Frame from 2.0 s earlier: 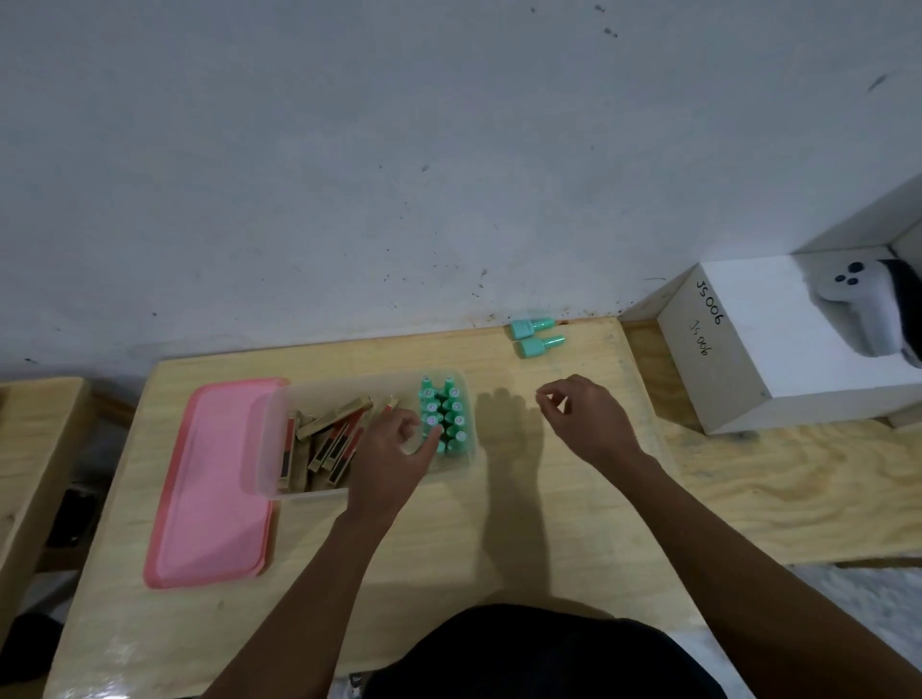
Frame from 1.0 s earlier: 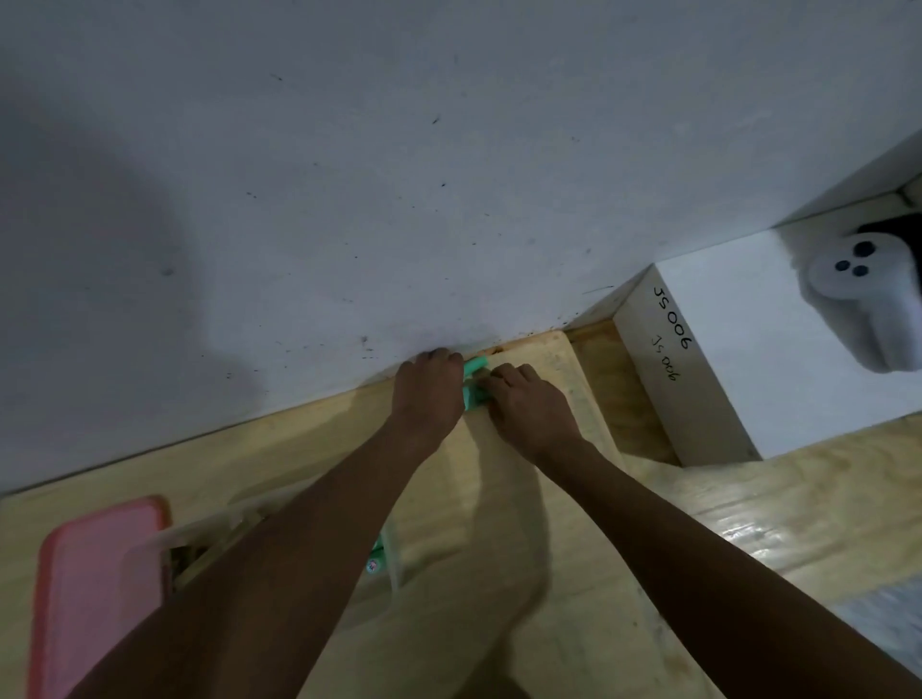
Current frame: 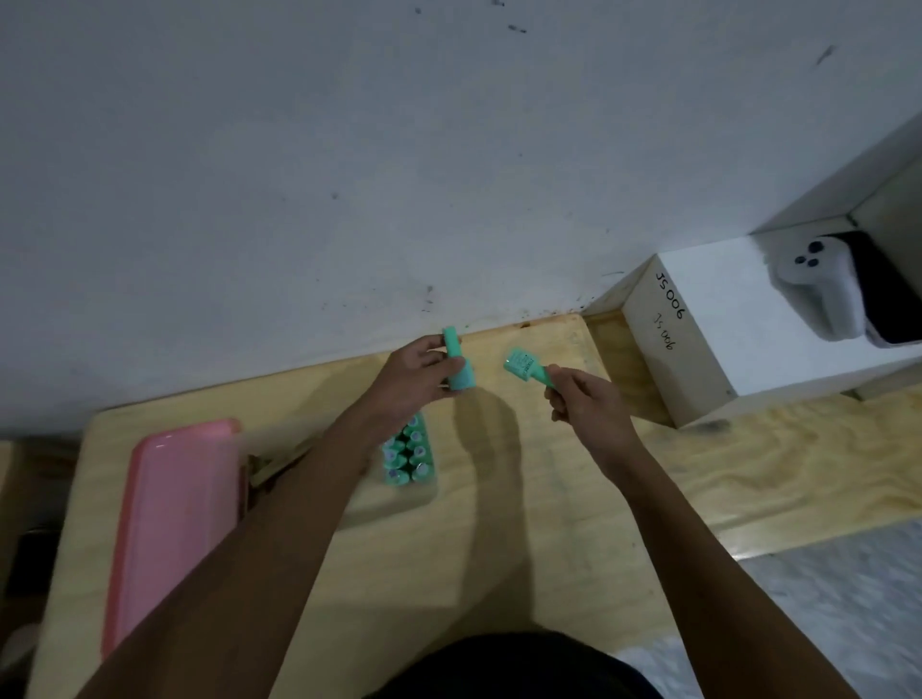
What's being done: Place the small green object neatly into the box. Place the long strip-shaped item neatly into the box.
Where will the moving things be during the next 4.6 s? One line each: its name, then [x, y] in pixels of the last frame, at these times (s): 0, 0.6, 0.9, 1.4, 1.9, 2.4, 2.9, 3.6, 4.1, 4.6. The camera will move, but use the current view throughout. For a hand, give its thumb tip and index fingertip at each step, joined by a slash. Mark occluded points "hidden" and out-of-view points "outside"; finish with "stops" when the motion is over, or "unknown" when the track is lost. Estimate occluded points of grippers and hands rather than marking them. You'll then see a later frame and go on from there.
small green bottle: [458, 362] [363, 473] [369, 479] [385, 492] [394, 487] [399, 487] [397, 491] [397, 504] stops
small green bottle: [526, 366] [413, 482] [412, 480] [413, 487] stops
left hand: [462, 361]/[457, 346] [368, 464]/[368, 462] [378, 488]/[375, 474] [393, 502]/[395, 479] [403, 495]/[402, 481] [409, 497]/[404, 480] [406, 500]/[398, 478] [211, 503]/[214, 498] stops
right hand: [552, 367]/[536, 376] [424, 465]/[429, 465] [423, 479]/[431, 474] [429, 476]/[433, 471] [423, 475]/[431, 470] [428, 481]/[432, 465] [427, 484]/[429, 465] [266, 513]/[266, 512] [278, 484]/[287, 484] [248, 492]/[269, 507]

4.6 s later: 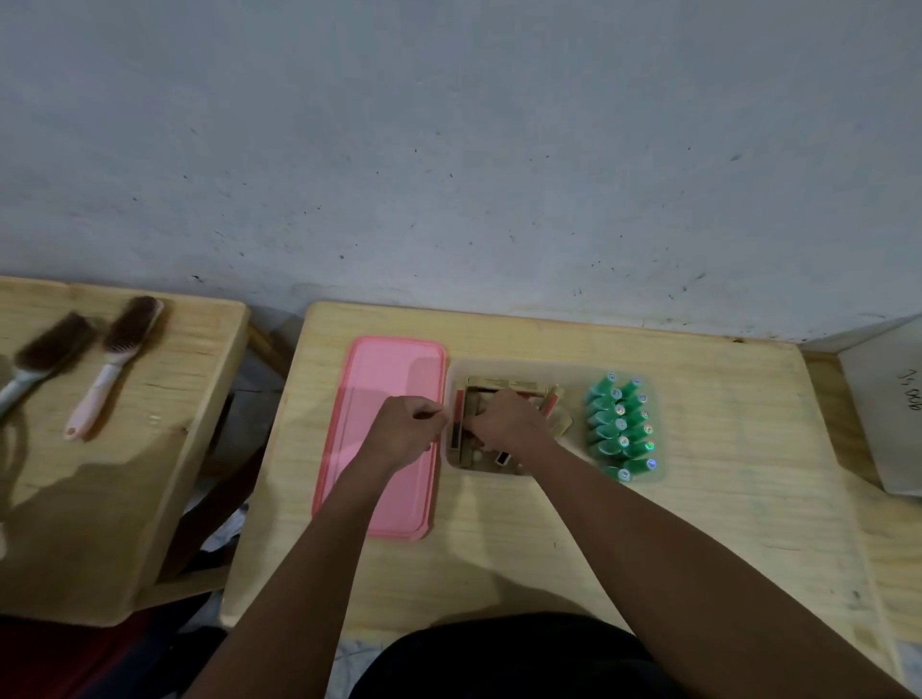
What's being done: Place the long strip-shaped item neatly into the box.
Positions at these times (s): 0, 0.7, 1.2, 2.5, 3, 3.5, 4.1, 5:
slim gold lipstick carton: [468, 437] [472, 427] [482, 425] [489, 414] [493, 414] [475, 419] [468, 424] [470, 426]
slim gold lipstick carton: [507, 385] [507, 385] [507, 385] [507, 385] [507, 385] [507, 385] [507, 385] [533, 399]
right hand: [463, 417]/[480, 438] [453, 412]/[477, 440] [485, 412]/[489, 439] [499, 413]/[482, 420] [493, 394]/[483, 430] [475, 403]/[486, 431] [473, 412]/[472, 423] [522, 404]/[529, 389]

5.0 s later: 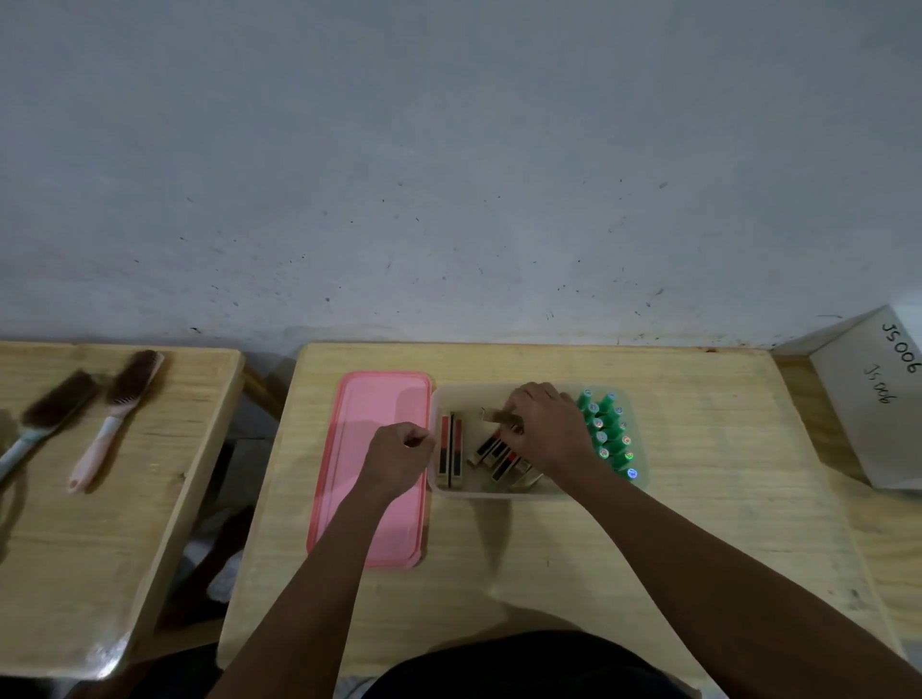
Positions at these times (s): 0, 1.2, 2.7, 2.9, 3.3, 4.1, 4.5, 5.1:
slim gold lipstick carton: [511, 418] [513, 404] [443, 448] stops
slim gold lipstick carton: [487, 447] [487, 447] [491, 441] [480, 449] [455, 446] stops
slim gold lipstick carton: [497, 453] [497, 453] [497, 453] [497, 453] [494, 450] [487, 445] [467, 453] [467, 451]
right hand: [503, 424]/[509, 409] [519, 398]/[497, 407] [494, 442]/[511, 401] [475, 455]/[483, 408] [446, 443]/[464, 419] [499, 435]/[501, 422] [483, 461]/[466, 431] [514, 424]/[519, 406]

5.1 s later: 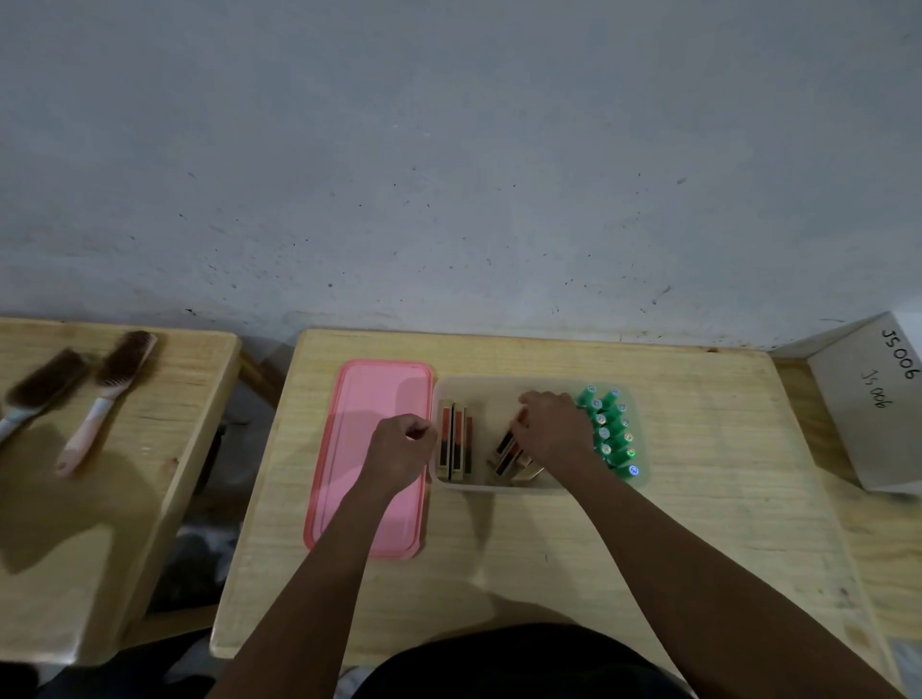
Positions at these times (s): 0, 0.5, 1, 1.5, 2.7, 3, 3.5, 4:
slim gold lipstick carton: [504, 445] [491, 441] [480, 438] [467, 440] stops
slim gold lipstick carton: [511, 457] hidden hidden hidden [489, 448] [479, 445] stops
slim gold lipstick carton: [553, 427] [553, 427] [553, 427] [553, 427] [553, 427] [553, 427] [528, 441] [516, 436]
right hand: [516, 418]/[521, 399] [486, 433]/[495, 417] [475, 433]/[485, 430] [463, 431]/[465, 432] [489, 445]/[496, 446] [485, 445]/[475, 441] [532, 446]/[535, 442] [505, 440]/[522, 424]

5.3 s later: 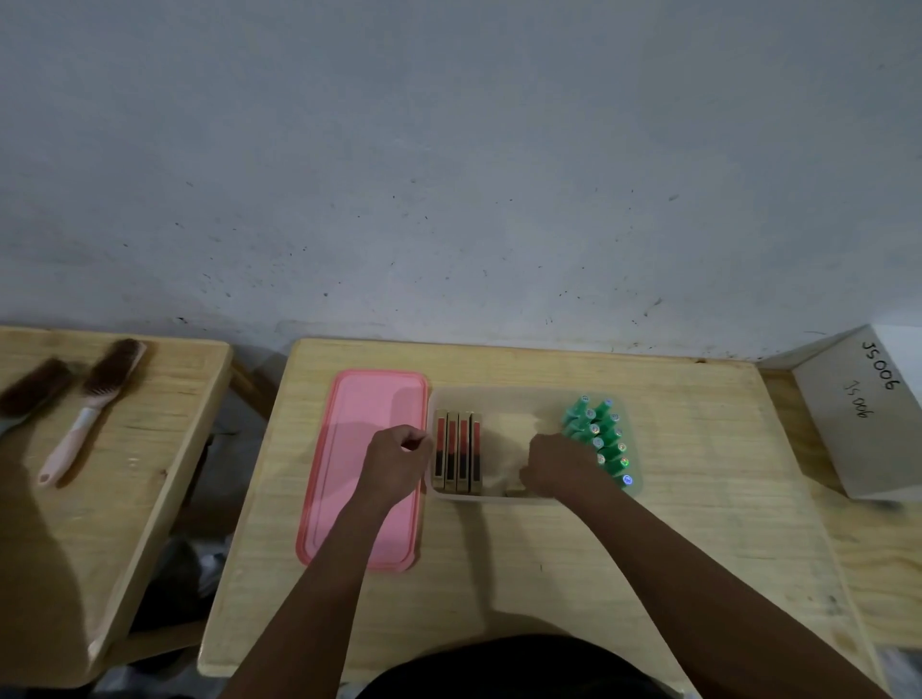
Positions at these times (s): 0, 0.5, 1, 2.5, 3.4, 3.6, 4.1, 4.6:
slim gold lipstick carton: [521, 490] [499, 443] [518, 436] [486, 455] stops
left hand: [428, 440]/[432, 439] [428, 440]/[432, 438] [427, 440]/[431, 440] [428, 439]/[432, 442] [428, 440]/[431, 442] [428, 439]/[431, 442] [426, 444]/[427, 440] [401, 464]/[383, 454]
right hand: [530, 466]/[538, 460] [503, 458]/[508, 450] [530, 435]/[509, 437] [487, 440]/[488, 439] [491, 455]/[493, 441] [492, 454]/[492, 440] [495, 469]/[492, 465] [497, 500]/[493, 493]

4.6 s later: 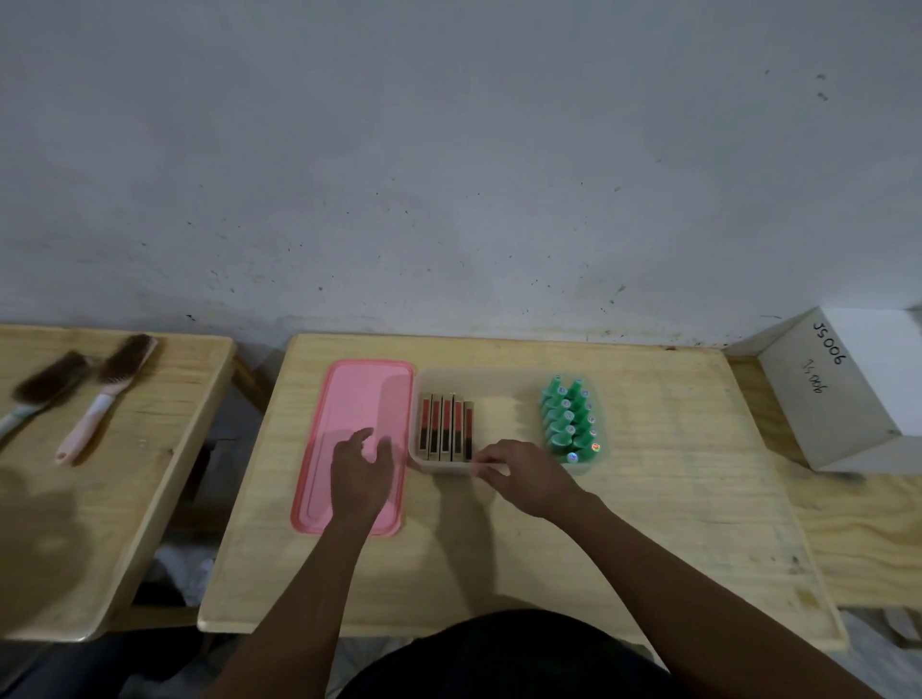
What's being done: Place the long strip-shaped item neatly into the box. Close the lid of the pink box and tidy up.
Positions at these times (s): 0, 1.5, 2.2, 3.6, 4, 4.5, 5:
pink plastic lid: [354, 444] [337, 386] [438, 323] [431, 328] [436, 327] [434, 328] [467, 324]
left hand: [388, 436]/[372, 430] [315, 417]/[314, 424] [398, 393]/[399, 389] [399, 396]/[399, 389] [400, 394]/[402, 385] [396, 395]/[399, 389] [407, 397]/[419, 386]
right hand: [474, 465]/[473, 462] [548, 444]/[551, 432] [575, 445]/[572, 459] [572, 443]/[576, 454] [565, 436]/[569, 454] [572, 439]/[575, 452] [583, 373]/[580, 403]

